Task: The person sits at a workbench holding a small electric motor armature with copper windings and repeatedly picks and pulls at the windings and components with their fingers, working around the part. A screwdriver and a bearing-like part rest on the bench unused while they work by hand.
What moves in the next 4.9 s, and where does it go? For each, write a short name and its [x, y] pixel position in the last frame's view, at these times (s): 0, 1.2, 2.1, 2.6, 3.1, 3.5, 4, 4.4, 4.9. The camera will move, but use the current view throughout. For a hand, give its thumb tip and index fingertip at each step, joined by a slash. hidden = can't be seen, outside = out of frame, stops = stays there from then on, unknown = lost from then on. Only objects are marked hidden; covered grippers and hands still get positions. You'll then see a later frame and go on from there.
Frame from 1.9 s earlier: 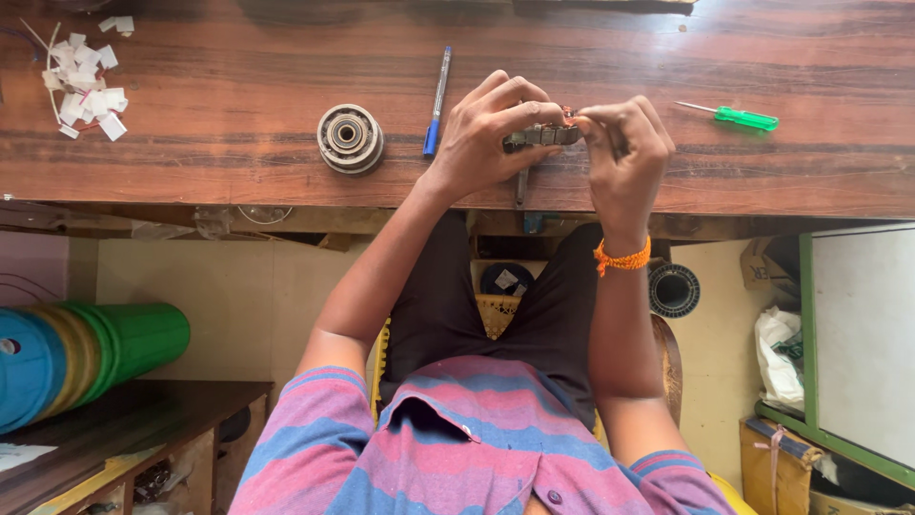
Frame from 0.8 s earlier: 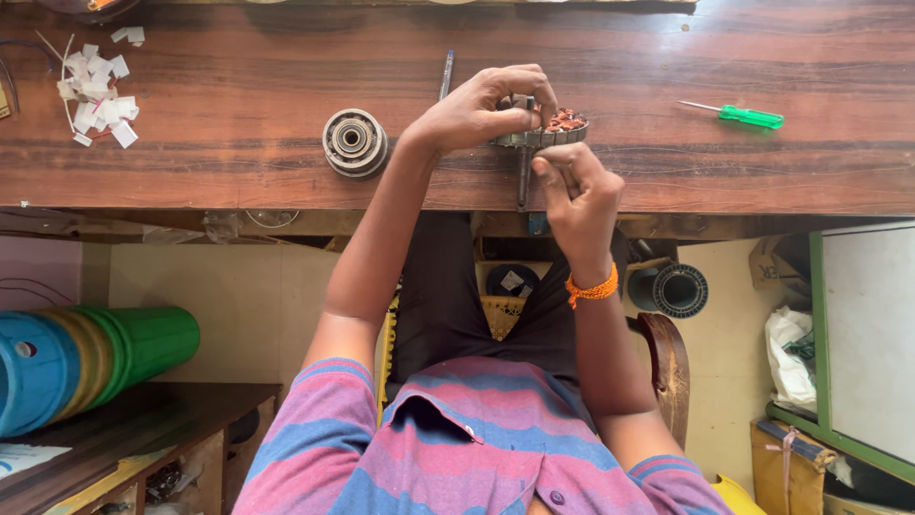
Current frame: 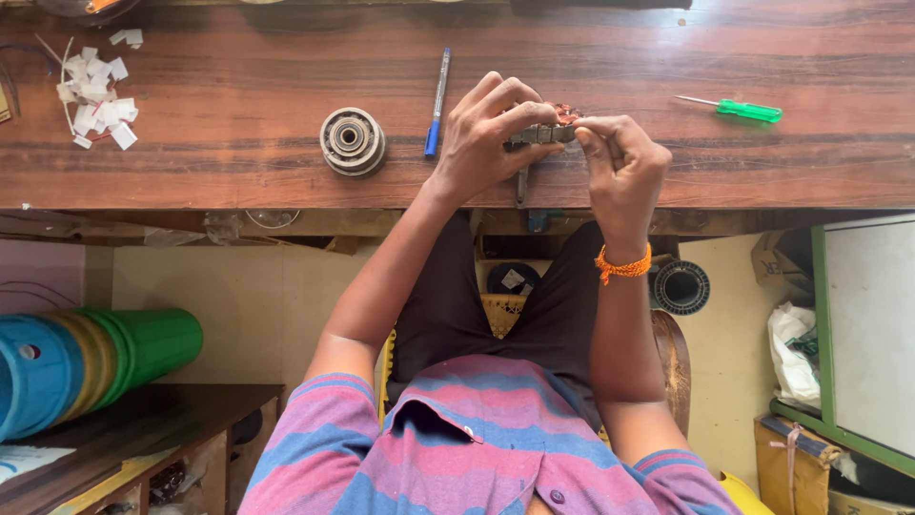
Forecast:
left hand: [559, 149]/[555, 116] [535, 128]/[542, 115] [563, 116]/[557, 74] [531, 125]/[537, 122] [552, 157]/[530, 120] [554, 149]/[529, 120] [565, 120]/[528, 99] [527, 119]/[532, 111] [554, 155]/[557, 114]
right hand: [580, 126]/[583, 124] [534, 160]/[535, 168] [571, 86]/[579, 82] [544, 137]/[551, 143] [544, 170]/[542, 173] [590, 128]/[595, 132] [572, 76]/[576, 79] [559, 106]/[567, 115] [536, 171]/[537, 177]

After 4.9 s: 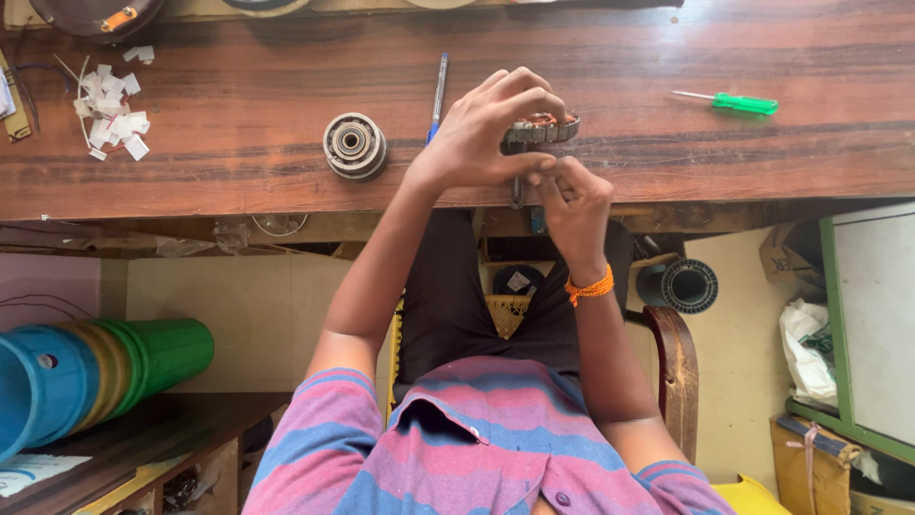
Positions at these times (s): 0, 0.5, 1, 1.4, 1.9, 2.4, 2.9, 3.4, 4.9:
left hand: [552, 153]/[554, 113] [556, 143]/[543, 116] [561, 105]/[564, 88] [534, 124]/[544, 117] [522, 169]/[525, 131] [540, 169]/[524, 137] [548, 149]/[532, 117] [566, 134]/[549, 90] [563, 149]/[564, 115]
right hand: [536, 171]/[537, 177] [577, 104]/[583, 112] [570, 80]/[583, 84] [537, 145]/[548, 149] [525, 161]/[525, 158] [557, 166]/[556, 161] [574, 116]/[581, 119] [558, 69]/[576, 70] [605, 146]/[614, 147]

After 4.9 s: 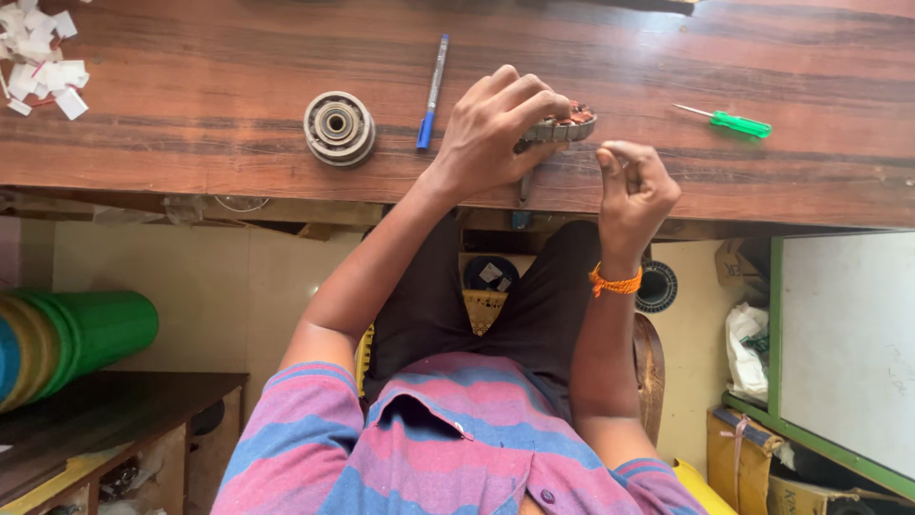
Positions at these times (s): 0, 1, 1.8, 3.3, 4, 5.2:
left hand: [560, 147]/[566, 112] [539, 110]/[549, 105] [558, 144]/[569, 113] [556, 157]/[536, 111] [572, 107]/[539, 90] [545, 147]/[531, 111]
right hand: [601, 147]/[609, 149] [572, 112]/[576, 116] [592, 136]/[599, 134] [552, 160]/[552, 161] [576, 78]/[584, 79] [573, 159]/[576, 160]

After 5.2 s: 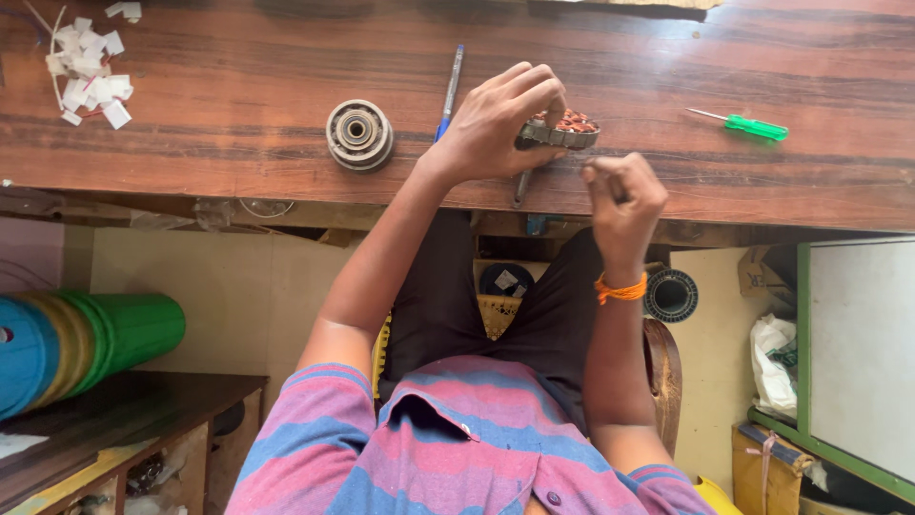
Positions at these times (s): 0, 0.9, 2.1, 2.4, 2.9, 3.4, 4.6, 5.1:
left hand: [559, 152]/[545, 117] [549, 113]/[555, 108] [574, 149]/[564, 112] [575, 118]/[577, 111] [552, 132]/[552, 125] [562, 153]/[549, 116] [552, 128]/[557, 119] [566, 156]/[548, 118]
right hand: [587, 164]/[590, 165] [589, 107]/[598, 114] [582, 100]/[587, 100] [598, 86]/[612, 91] [553, 156]/[561, 162] [595, 160]/[601, 159] [540, 159]/[546, 164] [587, 161]/[595, 157]

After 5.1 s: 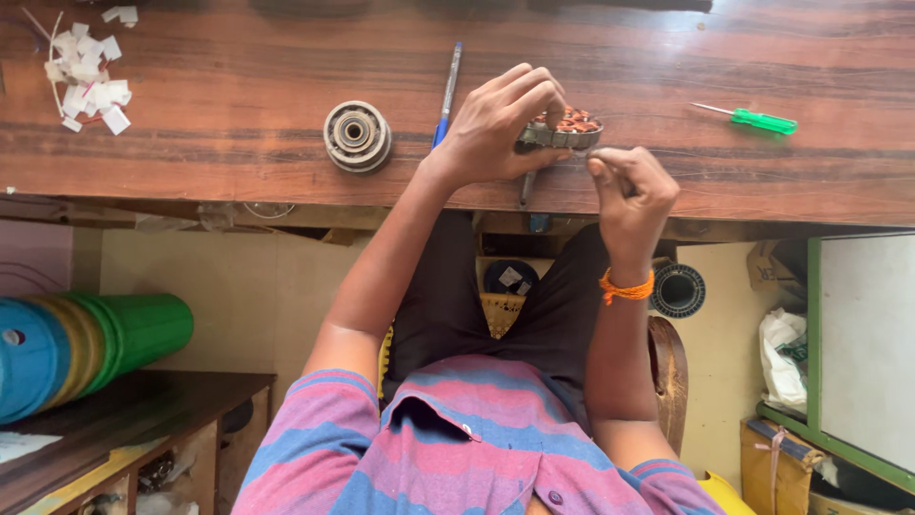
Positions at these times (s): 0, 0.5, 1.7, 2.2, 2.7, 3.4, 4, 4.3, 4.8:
left hand: [568, 152]/[549, 114] [575, 148]/[551, 107] [570, 145]/[554, 106] [582, 109]/[564, 85] [550, 115]/[554, 110] [559, 152]/[552, 109] [558, 147]/[552, 111] [583, 122]/[559, 91] [560, 115]/[568, 113]
right hand: [590, 157]/[597, 152] [584, 92]/[587, 91] [589, 160]/[596, 156] [587, 81]/[600, 80] [565, 128]/[578, 133] [552, 158]/[558, 167] [611, 125]/[618, 131] [584, 84]/[591, 81] [585, 93]/[598, 102]

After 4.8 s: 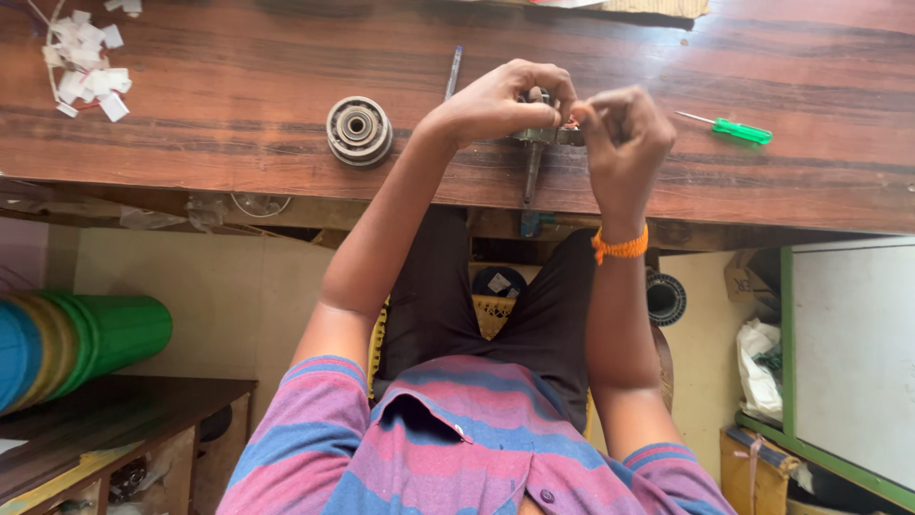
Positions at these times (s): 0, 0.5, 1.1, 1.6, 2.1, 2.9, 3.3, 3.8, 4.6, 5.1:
left hand: [553, 120]/[560, 119] [548, 138]/[546, 118] [556, 155]/[541, 118] [580, 115]/[585, 94] [541, 121]/[551, 120] [561, 157]/[556, 125] [579, 114]/[572, 96] [545, 125]/[549, 122] [558, 151]/[543, 120] [555, 151]/[542, 120]
right hand: [578, 100]/[590, 109] [532, 164]/[539, 167] [583, 124]/[590, 126] [599, 76]/[608, 83] [549, 143]/[558, 148] [592, 125]/[598, 128] [576, 87]/[592, 93] [550, 149]/[559, 156] [583, 115]/[587, 111] [595, 133]/[601, 129]

